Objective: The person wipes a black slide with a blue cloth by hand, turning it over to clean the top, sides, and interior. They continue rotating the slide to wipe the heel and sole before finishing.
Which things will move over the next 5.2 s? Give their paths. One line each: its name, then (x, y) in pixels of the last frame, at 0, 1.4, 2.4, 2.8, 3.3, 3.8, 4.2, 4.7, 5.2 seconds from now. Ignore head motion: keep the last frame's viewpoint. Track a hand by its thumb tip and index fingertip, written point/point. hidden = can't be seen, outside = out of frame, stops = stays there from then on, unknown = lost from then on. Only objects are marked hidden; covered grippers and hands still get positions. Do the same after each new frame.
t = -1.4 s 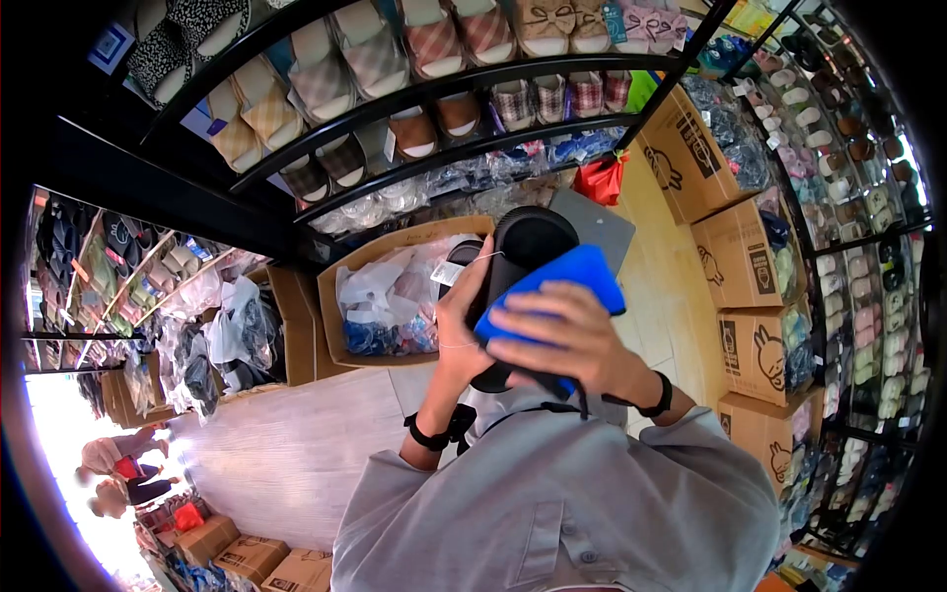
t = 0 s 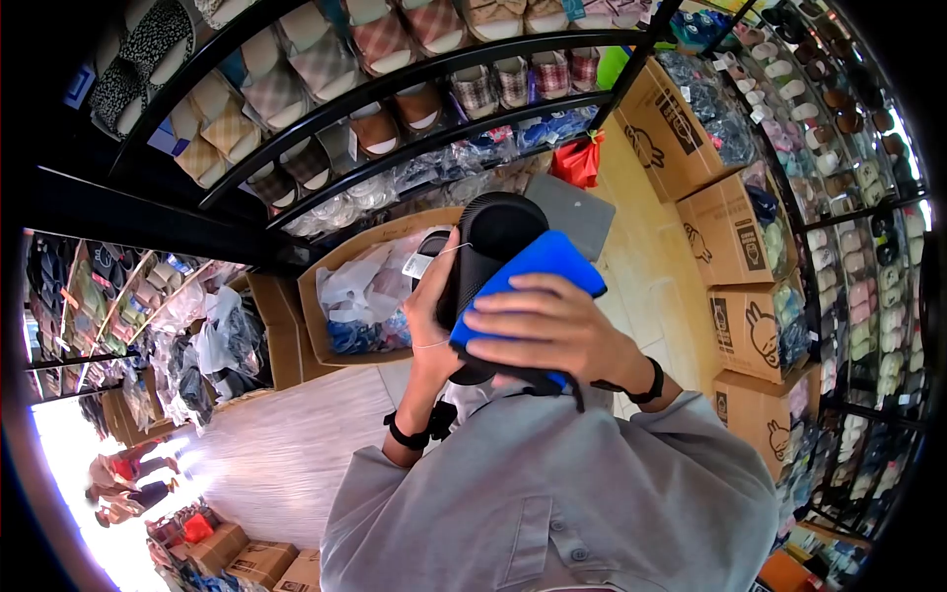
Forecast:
pair of black slides: (479, 278) (474, 315) (550, 319) (545, 351) (475, 409) (363, 497) (316, 524) (257, 497) (230, 472)
blue cloth: (530, 299) (536, 303) (618, 278) (600, 317) (523, 414) (389, 515) (315, 534) (246, 508) (209, 470)
left hand: (489, 294)/(450, 228) (484, 322)/(446, 265) (558, 328)/(510, 273) (553, 361)/(493, 312) (482, 418)/(419, 377) (381, 501)/(319, 483) (324, 525)/(285, 516) (255, 503)/(241, 504) (236, 479)/(216, 482)
right hand: (501, 370)/(473, 342) (504, 355)/(486, 320) (592, 336)/(583, 301) (589, 378)/(567, 351) (527, 466)/(498, 462) (423, 545)/(389, 546) (356, 561)/(329, 566) (275, 533)/(270, 544) (235, 496)/(224, 505)

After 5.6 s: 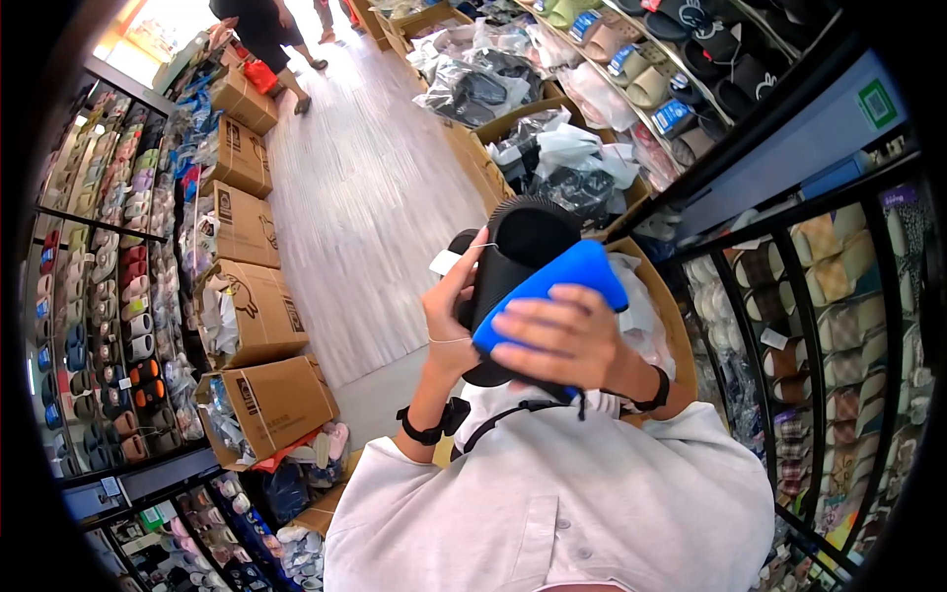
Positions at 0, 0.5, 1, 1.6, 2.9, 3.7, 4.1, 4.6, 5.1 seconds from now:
pair of black slides: (507, 277) (422, 275) (422, 306) (462, 305) (332, 347) (365, 508) (448, 547) (557, 570) (624, 569)
blue cloth: (555, 303) (450, 280) (463, 267) (513, 314) (339, 347) (331, 496) (403, 551) (532, 587) outside
left hand: (507, 291)/(477, 224) (428, 287)/(392, 228) (434, 308)/(377, 261) (469, 312)/(411, 268) (342, 351)/(293, 333) (366, 495)/(345, 522) (445, 535)/(455, 569) (553, 559)/(571, 587) (618, 558)/(636, 582)
right hand: (515, 369)/(498, 346) (426, 348)/(403, 320) (445, 334)/(417, 300) (506, 374)/(483, 372) (361, 394)/(330, 388) (381, 498)/(361, 519) (442, 532)/(436, 559) (559, 552)/(569, 580) (628, 556)/(635, 577)

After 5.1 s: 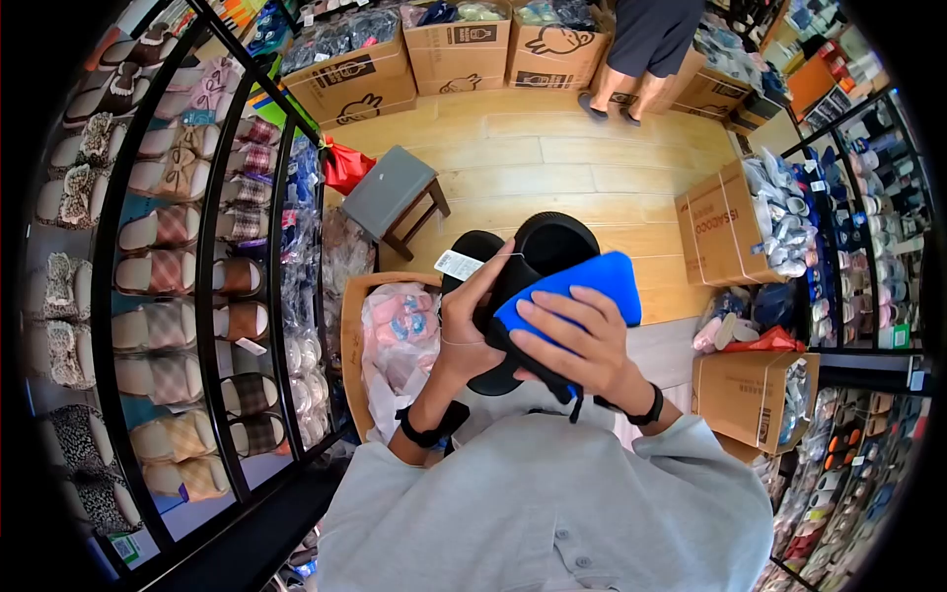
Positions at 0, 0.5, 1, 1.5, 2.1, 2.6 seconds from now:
pair of black slides: (521, 287) (464, 297) (473, 323) (461, 328) (481, 296) (518, 264)
blue cloth: (573, 309) (515, 312) (538, 314) (530, 305) (519, 336) (569, 293)
left hand: (524, 315)/(509, 239) (473, 320)/(433, 248) (475, 328)/(442, 259) (468, 332)/(425, 265) (473, 303)/(434, 241) (509, 275)/(482, 212)
right hand: (516, 361)/(518, 327) (482, 379)/(464, 346) (498, 366)/(487, 329) (488, 354)/(475, 309) (486, 403)/(462, 378) (528, 357)/(515, 321)

